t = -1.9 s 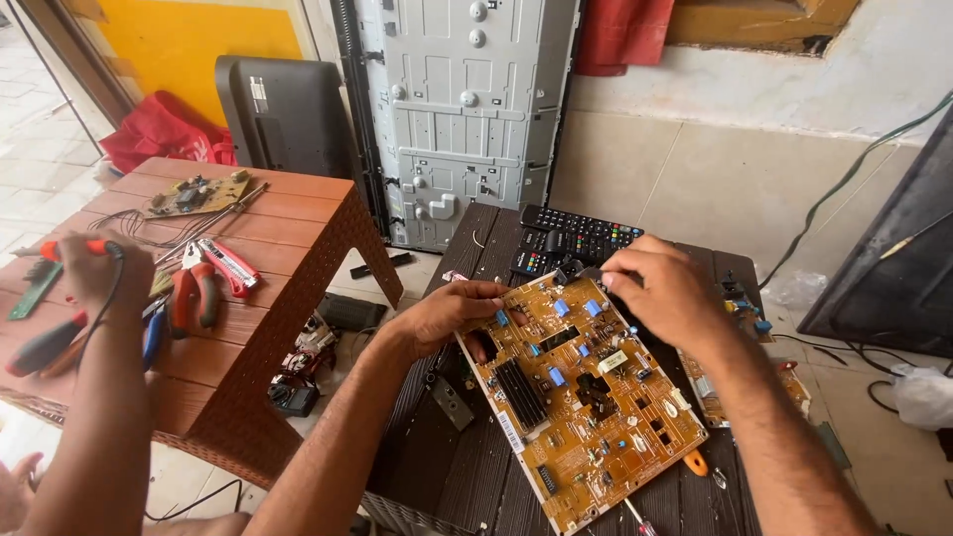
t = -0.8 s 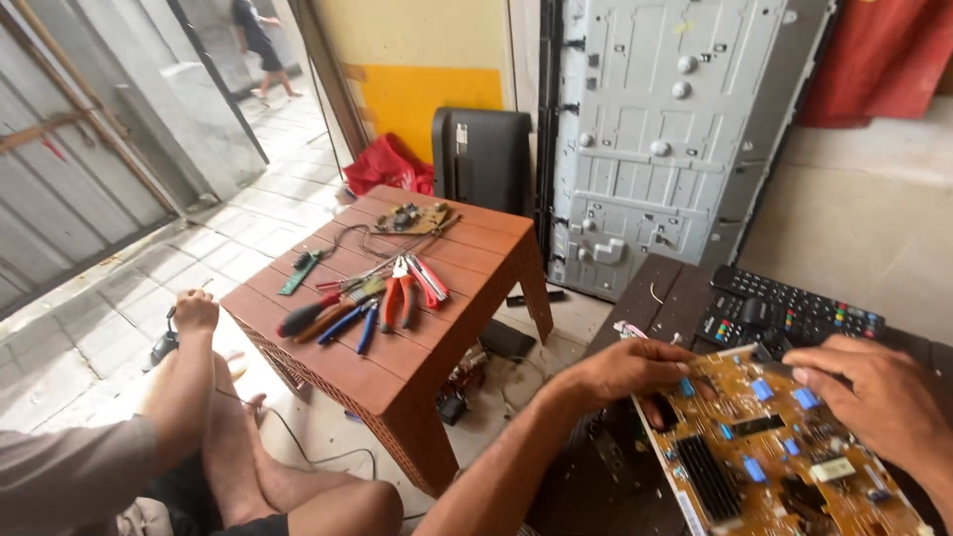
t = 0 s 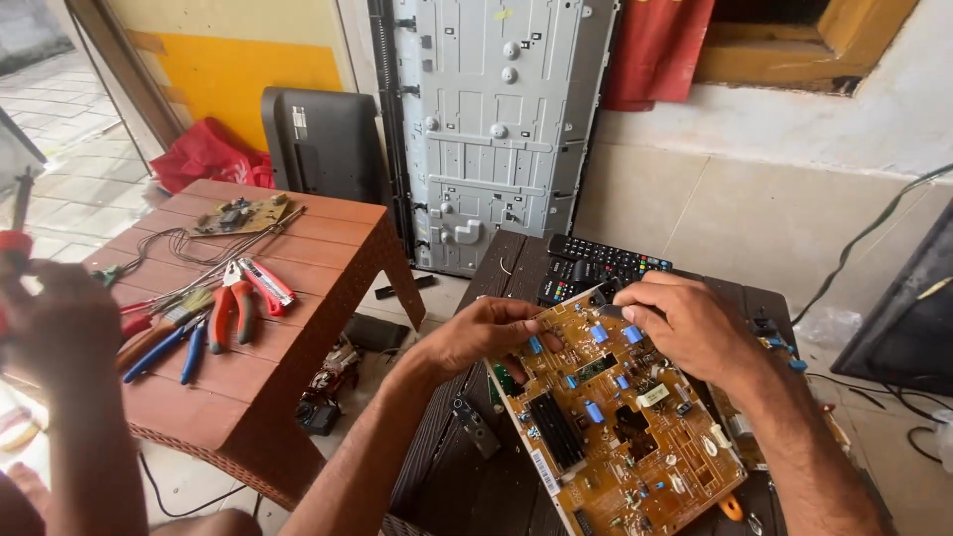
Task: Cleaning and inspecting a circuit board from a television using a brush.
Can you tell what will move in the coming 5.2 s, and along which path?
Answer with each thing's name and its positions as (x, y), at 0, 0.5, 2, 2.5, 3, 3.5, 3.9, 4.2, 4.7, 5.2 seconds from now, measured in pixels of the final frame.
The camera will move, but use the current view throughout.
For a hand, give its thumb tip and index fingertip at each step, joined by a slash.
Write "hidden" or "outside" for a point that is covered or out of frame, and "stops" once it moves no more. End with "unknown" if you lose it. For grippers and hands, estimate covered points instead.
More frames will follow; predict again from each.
right hand: (635, 305)/(614, 313) (633, 316)/(620, 321) (617, 310)/(608, 307) (614, 315)/(604, 314) (615, 301)/(605, 300) (611, 301)/(601, 303) (615, 298)/(607, 306) (614, 302)/(604, 306) (615, 312)/(605, 311) (618, 316)/(606, 314)

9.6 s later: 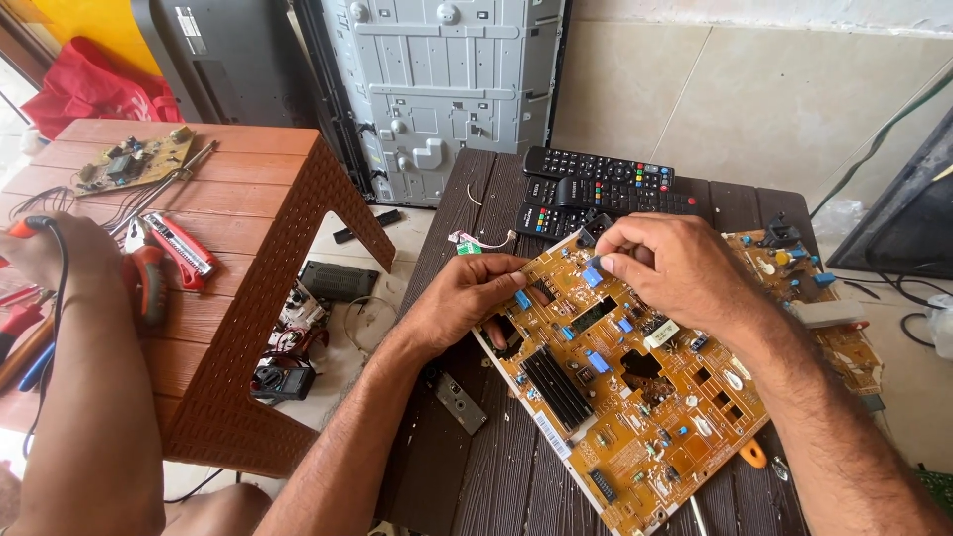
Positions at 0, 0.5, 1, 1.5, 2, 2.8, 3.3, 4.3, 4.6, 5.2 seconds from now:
right hand: (612, 255)/(603, 261) (614, 248)/(603, 254) (615, 249)/(601, 253) (615, 256)/(601, 262) (621, 237)/(612, 245) (613, 249)/(610, 258) (610, 249)/(611, 261) (608, 248)/(609, 259) (615, 244)/(614, 257) (615, 244)/(614, 255)

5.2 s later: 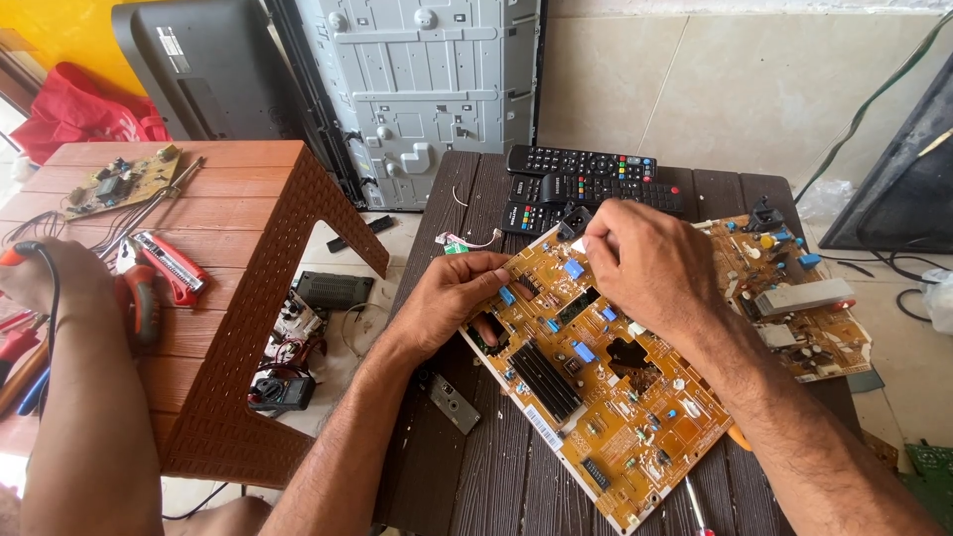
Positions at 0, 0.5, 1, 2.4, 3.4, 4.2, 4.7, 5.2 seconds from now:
right hand: (598, 235)/(597, 247) (596, 235)/(597, 252) (586, 234)/(584, 244) (581, 235)/(585, 244) stops

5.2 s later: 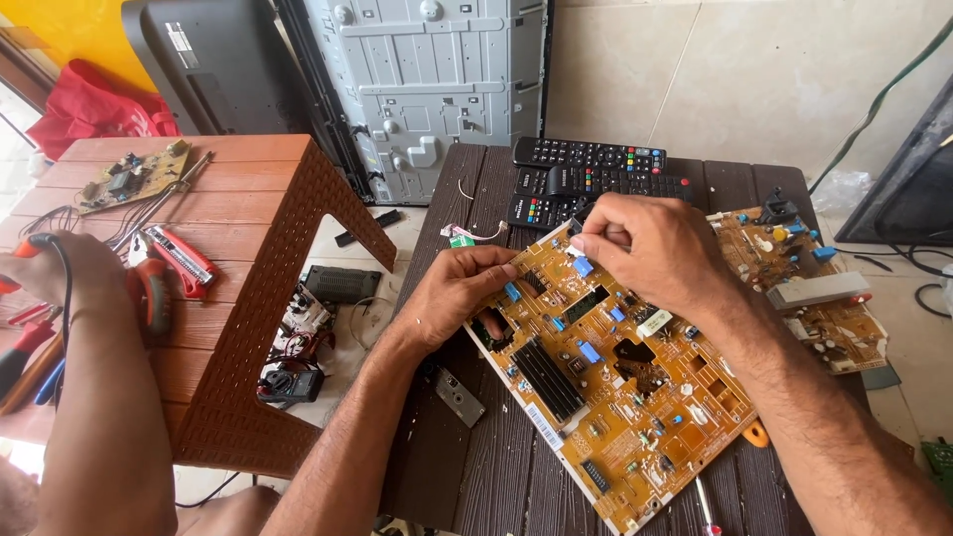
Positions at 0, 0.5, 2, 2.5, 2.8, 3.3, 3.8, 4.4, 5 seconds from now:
large orange circuit board with black heatsink: (608, 360) (610, 362) (623, 257) (651, 180) (673, 193) (645, 245) (666, 247) (584, 320) (566, 319)
small metal cutter blade: (575, 249) (581, 250) (887, 99) (849, 98) (824, 97) (817, 146) (753, 195) (695, 239) (666, 261)
left hand: (517, 270)/(533, 260) (520, 270)/(537, 259) (470, 217)/(495, 185) (479, 187)/(504, 162) (509, 231)/(496, 223) (530, 281)/(540, 254) (566, 292)/(576, 268) (513, 287)/(515, 285) (495, 254)/(488, 275)
right hand: (584, 233)/(591, 244) (592, 238)/(601, 245) (896, 102)/(899, 58) (861, 127)/(872, 152) outside/(868, 104) (947, 82)/(835, 138) (871, 162)/(849, 169) (726, 258)/(698, 213) (687, 264)/(676, 256)

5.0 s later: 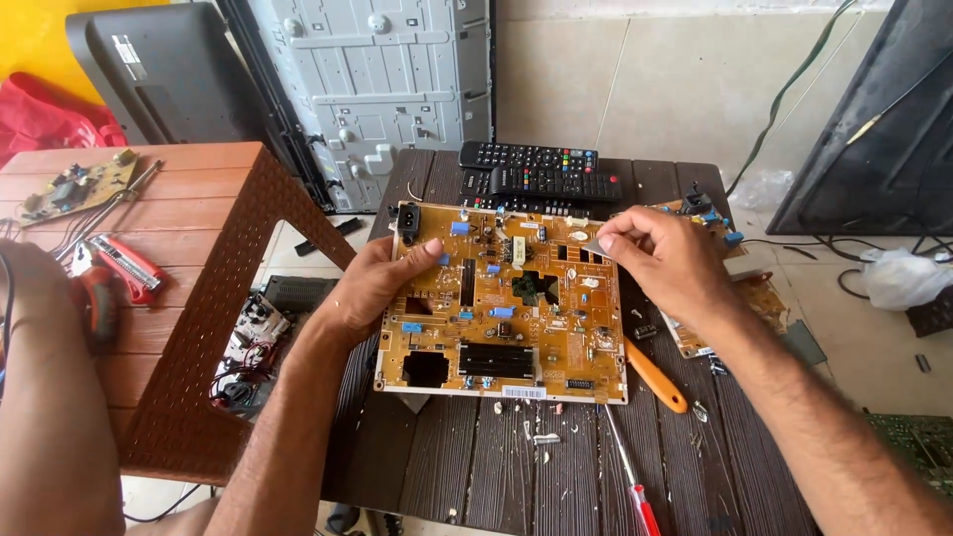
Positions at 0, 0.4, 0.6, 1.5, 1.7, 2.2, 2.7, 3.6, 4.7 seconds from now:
left hand: (436, 244)/(434, 267) (451, 245)/(433, 262) (442, 249)/(415, 271) stops

